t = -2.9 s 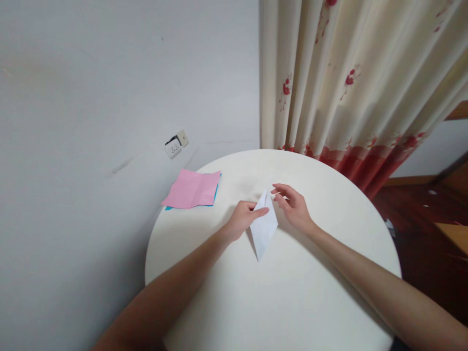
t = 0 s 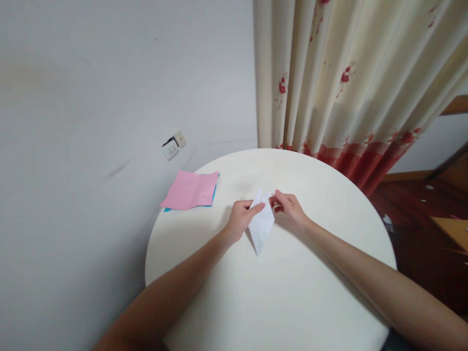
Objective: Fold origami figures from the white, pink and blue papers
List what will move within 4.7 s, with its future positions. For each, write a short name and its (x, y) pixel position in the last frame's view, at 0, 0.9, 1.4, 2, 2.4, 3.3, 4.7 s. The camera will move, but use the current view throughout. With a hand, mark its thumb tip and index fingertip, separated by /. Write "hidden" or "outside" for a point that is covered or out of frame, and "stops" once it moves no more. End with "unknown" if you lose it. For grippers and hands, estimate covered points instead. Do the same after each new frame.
white origami paper: (261, 221) (264, 200) (265, 195) (266, 195) (266, 194) (263, 202) (263, 202)
left hand: (265, 205)/(264, 211) (258, 199)/(256, 197) (255, 198)/(261, 194) (256, 201)/(260, 193) (257, 203)/(260, 193) (262, 201)/(261, 201) (257, 198)/(258, 197)
right hand: (274, 192)/(270, 206) (273, 196)/(274, 193) (277, 194)/(270, 193) (278, 198)/(273, 192) (276, 196)/(272, 192) (272, 198)/(278, 190) (271, 197)/(272, 201)

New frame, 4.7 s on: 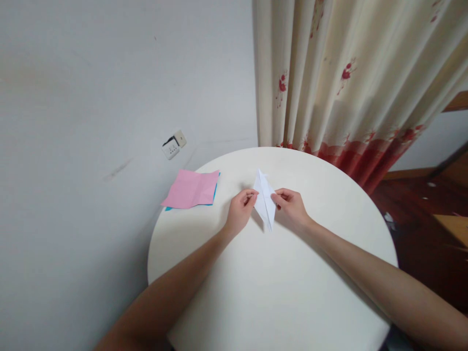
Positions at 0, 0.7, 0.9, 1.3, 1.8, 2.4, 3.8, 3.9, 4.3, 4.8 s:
white origami paper: (264, 200) (264, 201) (265, 204) (269, 211) (270, 213) (263, 194) stops
left hand: (257, 196)/(258, 195) (260, 198)/(261, 195) (262, 199)/(263, 200) (266, 203)/(266, 204) (268, 203)/(268, 206) (260, 197)/(258, 193) (264, 200)/(263, 200) (263, 199)/(263, 200) (265, 203)/(263, 200) (262, 200)/(258, 197)
right hand: (272, 195)/(272, 199) (271, 197)/(270, 196) (272, 197)/(272, 198) (269, 200)/(270, 204) (274, 192)/(274, 207) (269, 198)/(272, 202) (266, 200)/(269, 205) (268, 198)/(269, 205) (264, 203)/(266, 205) (268, 197)/(273, 206)

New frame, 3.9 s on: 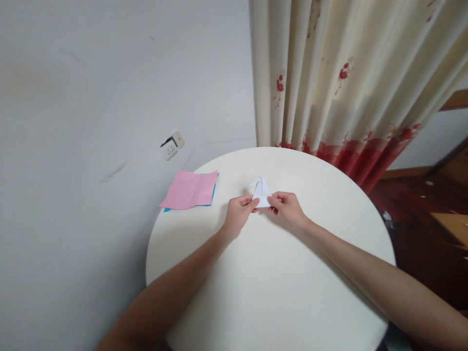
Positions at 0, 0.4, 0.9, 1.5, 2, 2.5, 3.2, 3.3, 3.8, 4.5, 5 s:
left hand: (262, 200)/(262, 200) (263, 203)/(262, 201) (261, 200)/(257, 198) (257, 196)/(254, 190) (255, 195)/(256, 193) (260, 199)/(257, 199) (263, 202)/(252, 192) (263, 202)/(255, 190) (263, 201)/(262, 194) (262, 203)/(260, 197) (265, 205)/(264, 204)
right hand: (266, 198)/(268, 205) (263, 203)/(264, 205) (267, 197)/(272, 206) (271, 195)/(269, 187) (271, 195)/(271, 194) (271, 197)/(266, 199) (267, 201)/(272, 188) (266, 201)/(271, 188) (267, 201)/(266, 190) (270, 201)/(268, 203) (266, 203)/(267, 205)

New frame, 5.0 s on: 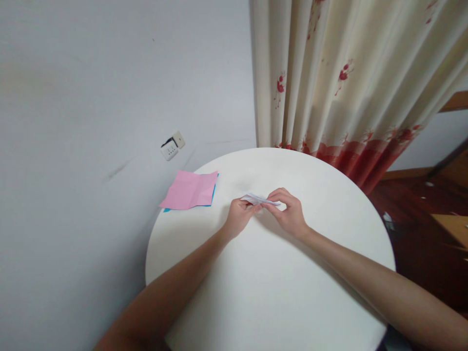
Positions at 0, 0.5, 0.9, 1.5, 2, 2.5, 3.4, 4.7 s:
right hand: (265, 204)/(266, 206) (275, 191)/(268, 205) (263, 202)/(266, 208) (267, 199)/(268, 203) (263, 202)/(268, 209) stops

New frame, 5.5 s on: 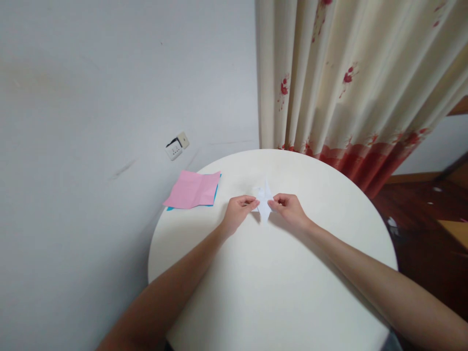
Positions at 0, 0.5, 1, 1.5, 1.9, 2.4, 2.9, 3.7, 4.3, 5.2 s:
white origami paper: (263, 200) (264, 203) (260, 200) (263, 204) (261, 202) (259, 203) (271, 191) (294, 161) (298, 167) (298, 167)
left hand: (261, 202)/(259, 202) (262, 204)/(261, 207) (256, 200)/(255, 201) (258, 203)/(257, 203) (239, 196)/(244, 195) (249, 209)/(256, 197) (246, 202)/(249, 192) (247, 202)/(251, 193) (248, 202)/(253, 196) (250, 203)/(255, 201)
right hand: (269, 201)/(272, 208) (271, 200)/(271, 202) (279, 193)/(276, 192) (280, 194)/(277, 194) (262, 209)/(268, 189) (259, 209)/(263, 195) (271, 191)/(276, 184) (294, 161)/(303, 158) (297, 181)/(299, 174) (298, 183)/(296, 186)

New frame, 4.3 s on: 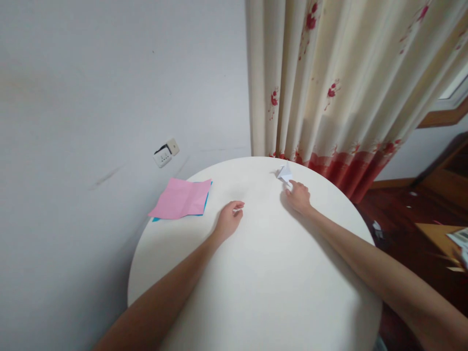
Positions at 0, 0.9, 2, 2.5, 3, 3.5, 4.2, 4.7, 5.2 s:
left hand: (240, 212)/(244, 205) (241, 213)/(246, 211) (245, 218)/(250, 214) (232, 210)/(236, 207) (206, 204)/(201, 194) (206, 205)/(199, 194) (202, 202)/(194, 193) stops
right hand: (287, 189)/(289, 183) (289, 191)/(286, 194) (267, 217)/(264, 210) stops

